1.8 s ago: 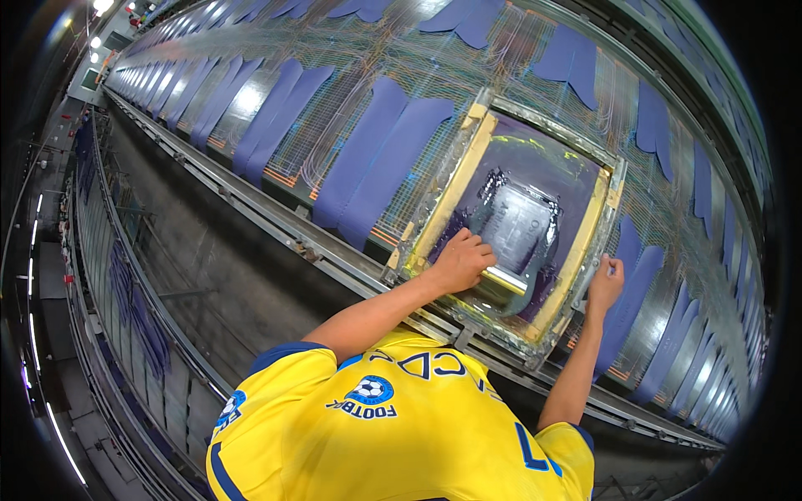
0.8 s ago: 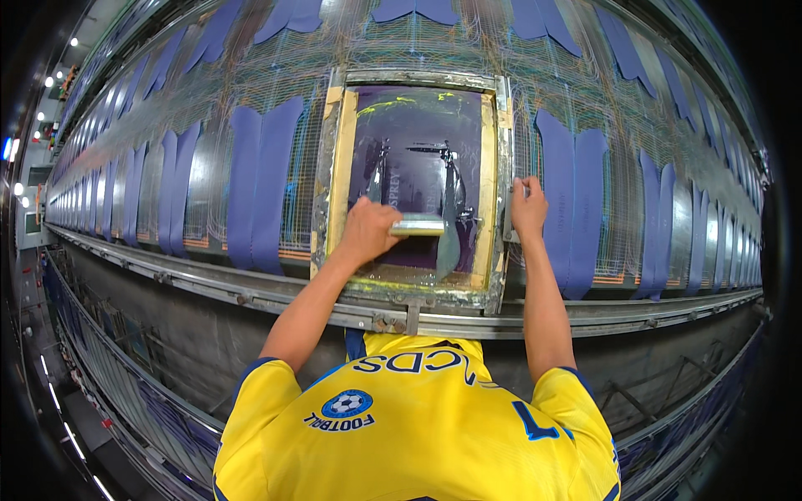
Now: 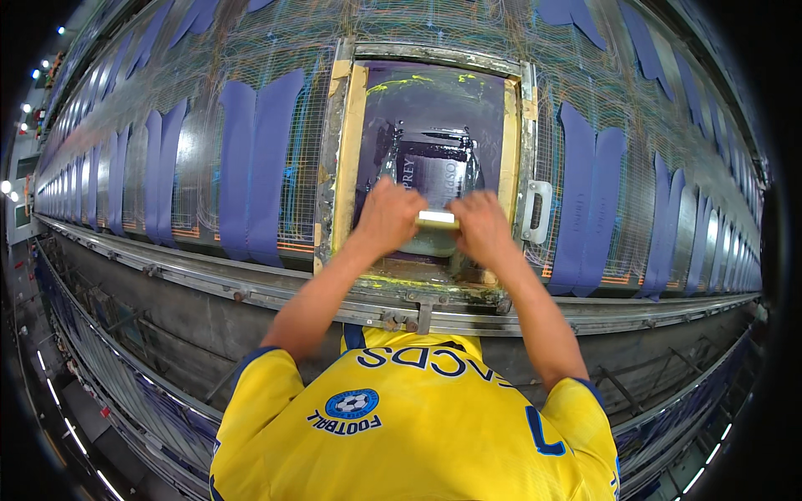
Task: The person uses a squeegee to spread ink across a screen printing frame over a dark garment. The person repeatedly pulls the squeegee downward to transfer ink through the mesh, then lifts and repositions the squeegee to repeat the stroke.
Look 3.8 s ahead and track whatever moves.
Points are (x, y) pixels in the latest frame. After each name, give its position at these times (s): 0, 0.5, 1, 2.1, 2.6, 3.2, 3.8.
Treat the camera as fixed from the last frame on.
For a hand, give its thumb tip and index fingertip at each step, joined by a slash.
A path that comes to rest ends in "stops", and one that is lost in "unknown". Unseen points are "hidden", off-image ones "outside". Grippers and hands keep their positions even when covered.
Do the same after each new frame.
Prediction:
metal-handled squeegee: (435, 219) (433, 200) (439, 131) (423, 244) (418, 258) (410, 250) (429, 201)
left hand: (413, 221)/(421, 211) (413, 196)/(418, 193) (424, 140)/(420, 130) (402, 240)/(409, 239) (390, 259)/(399, 250) (402, 256)/(403, 249) (417, 209)/(411, 198)
right hand: (461, 229)/(457, 213) (455, 208)/(451, 193) (458, 144)/(457, 135) (448, 251)/(440, 238) (535, 175)/(541, 179) (531, 181)/(533, 186) (527, 156)/(534, 158)

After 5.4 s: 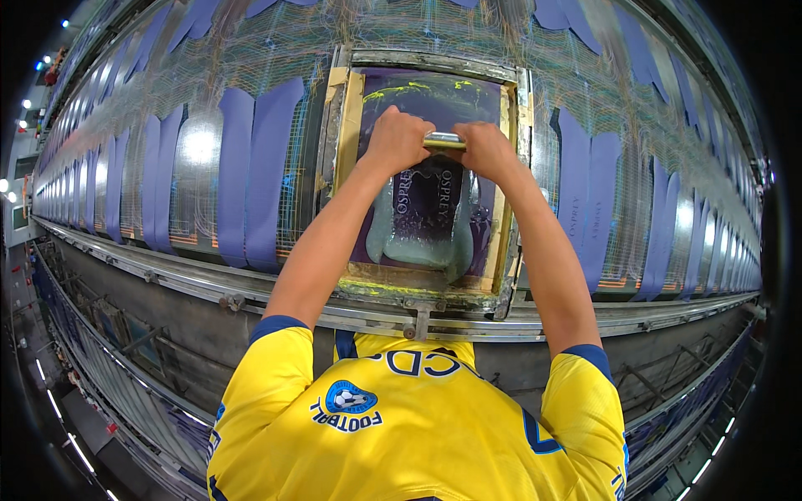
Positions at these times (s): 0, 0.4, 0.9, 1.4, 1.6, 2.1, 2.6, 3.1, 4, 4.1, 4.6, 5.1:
metal screen printing frame: (422, 183) (422, 183) (422, 183) (433, 193) (460, 189) (460, 195) (442, 185) stops
metal-handled squeegee: (442, 142) (443, 194) (429, 260) (435, 274) (465, 265) (454, 285) (450, 200) (449, 249) (459, 150) (457, 153) (457, 153) (450, 255)
left hand: (427, 147)/(424, 144) (422, 200)/(422, 193) (408, 254)/(415, 248) (406, 273)/(418, 263) (436, 269)/(449, 259) (439, 289)/(447, 283) (433, 206)/(431, 198) (432, 237)/(435, 234) (440, 157)/(439, 156) (438, 162)/(438, 160) (442, 160)/(437, 157) (429, 253)/(435, 248)
right hand: (457, 151)/(460, 142) (461, 208)/(460, 194) (447, 264)/(444, 247) (557, 186)/(559, 194) (577, 196)/(575, 204) (558, 194)/(559, 202) (520, 168)/(530, 165) (470, 240)/(466, 233) (473, 166)/(476, 157) (474, 169)/(475, 161) (469, 166)/(473, 155) (466, 253)/(471, 235)

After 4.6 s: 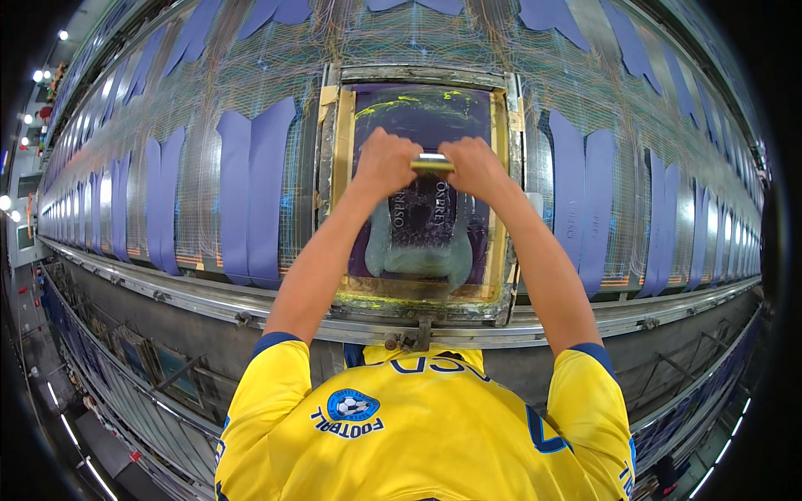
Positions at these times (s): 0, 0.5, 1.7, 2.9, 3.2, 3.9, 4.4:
metal-handled squeegee: (431, 163) (427, 264) (419, 288) (436, 161) (432, 261) (436, 242) (437, 164)
left hand: (416, 171)/(411, 168) (407, 262)/(412, 258) (402, 293)/(406, 285) (421, 168)/(418, 165) (410, 250)/(418, 249) (413, 236)/(418, 236) (420, 171)/(419, 171)
right hand: (445, 175)/(448, 163) (443, 261)/(447, 243) (525, 189)/(528, 194) (453, 175)/(454, 167) (451, 260)/(447, 248) (452, 249)/(452, 237) (449, 178)/(451, 170)

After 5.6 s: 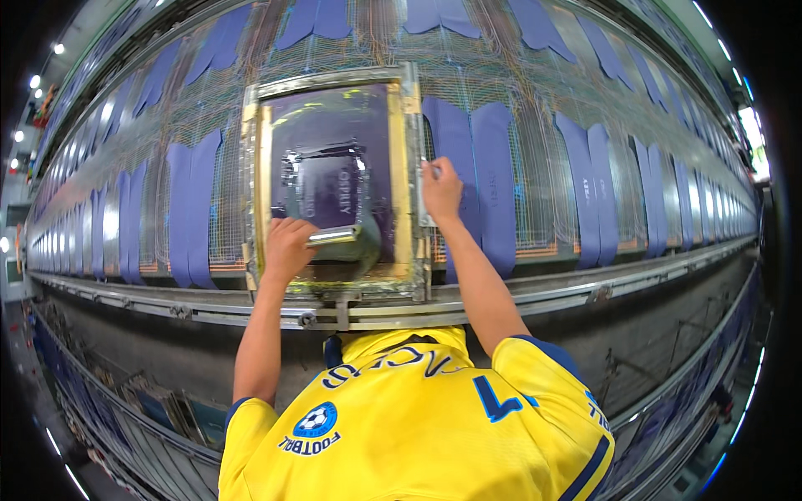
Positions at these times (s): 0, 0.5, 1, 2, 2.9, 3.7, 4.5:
metal screen printing frame: (336, 188) (331, 188) (330, 188) (330, 188) (330, 188) (339, 185) (302, 168)
metal-handled squeegee: (328, 237) (338, 255) (348, 188) (355, 161) (356, 155) (364, 245) (317, 256)
left hand: (314, 245)/(316, 232) (322, 259)/(320, 248) (329, 192)/(332, 188) (334, 167)/(335, 169) (345, 165)/(340, 159) (336, 247)/(341, 237) (305, 263)/(302, 253)
right hand: (427, 159)/(433, 164) (432, 160)/(442, 162) (365, 198)/(362, 185) (373, 174)/(369, 162) (369, 165)/(369, 156) (469, 148)/(476, 154) (418, 137)/(427, 143)

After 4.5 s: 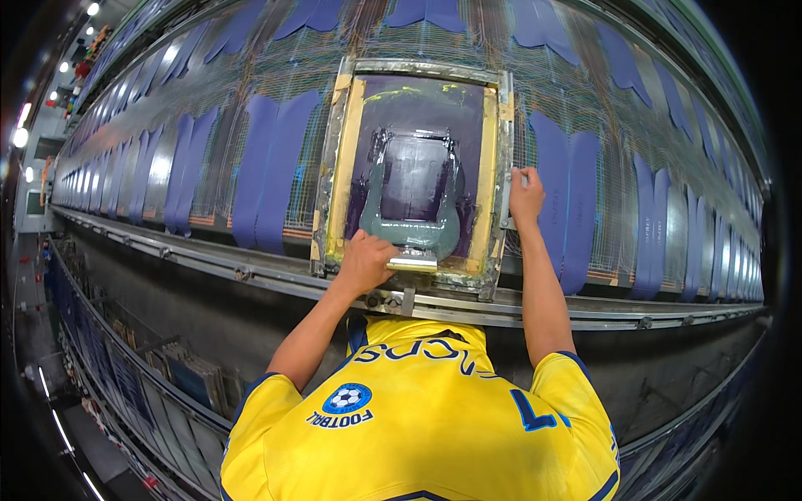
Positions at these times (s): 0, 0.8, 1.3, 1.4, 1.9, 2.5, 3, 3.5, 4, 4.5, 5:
metal screen printing frame: (416, 178) (414, 182) (414, 182) (414, 182) (414, 182) (414, 182) (415, 161) (426, 175) (309, 176) (300, 184) (274, 173)
metal-handled squeegee: (407, 263) (420, 251) (427, 221) (422, 258) (429, 203) (436, 163) (432, 218) (435, 231) (323, 238) (329, 217) (337, 220)
left hand: (392, 267)/(393, 258) (401, 243)/(406, 236) (408, 217)/(408, 214) (401, 255)/(408, 244) (412, 204)/(411, 200) (426, 169)/(420, 162) (408, 229)/(413, 219) (409, 231)/(418, 218) (314, 241)/(312, 234) (318, 223)/(313, 214) (320, 212)/(321, 210)
right hand: (513, 170)/(518, 176) (437, 250)/(434, 235) (441, 222)/(442, 215) (437, 258)/(437, 246) (442, 210)/(444, 199) (447, 174)/(449, 162) (487, 180)/(498, 162) (540, 161)/(545, 168) (445, 161)/(452, 169) (436, 174)/(448, 178) (359, 224)/(351, 207)

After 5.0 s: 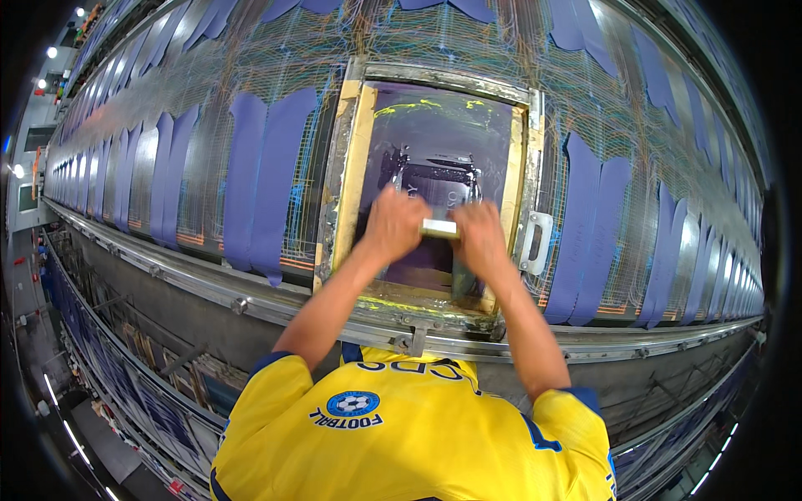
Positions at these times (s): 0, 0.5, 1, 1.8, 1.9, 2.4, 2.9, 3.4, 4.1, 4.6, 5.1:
metal screen printing frame: (431, 200) (431, 200) (431, 200) (431, 200) (431, 200) (431, 200) (445, 193) (452, 198) (450, 185) (461, 197) (461, 197)
metal-handled squeegee: (437, 228) (445, 181) (446, 170) (443, 169) (443, 167) (439, 249) (447, 247) (453, 266) (491, 197) (510, 311) (552, 336)
left hand: (418, 217)/(422, 216) (426, 185)/(427, 182) (429, 174)/(427, 168) (430, 172)/(427, 165) (432, 171)/(427, 162) (415, 252)/(424, 240) (424, 247)/(430, 239) (438, 269)/(440, 259) (473, 205)/(474, 192) (497, 304)/(511, 302) (546, 335)/(557, 340)
right hand: (458, 233)/(454, 216) (458, 197)/(460, 184) (456, 185)/(461, 172) (452, 178)/(458, 166) (452, 176)/(458, 164) (445, 257)/(452, 231) (557, 183)/(559, 190) (558, 208)/(558, 212) (575, 225)/(579, 217) (592, 338)/(599, 331) (602, 364)/(604, 360)

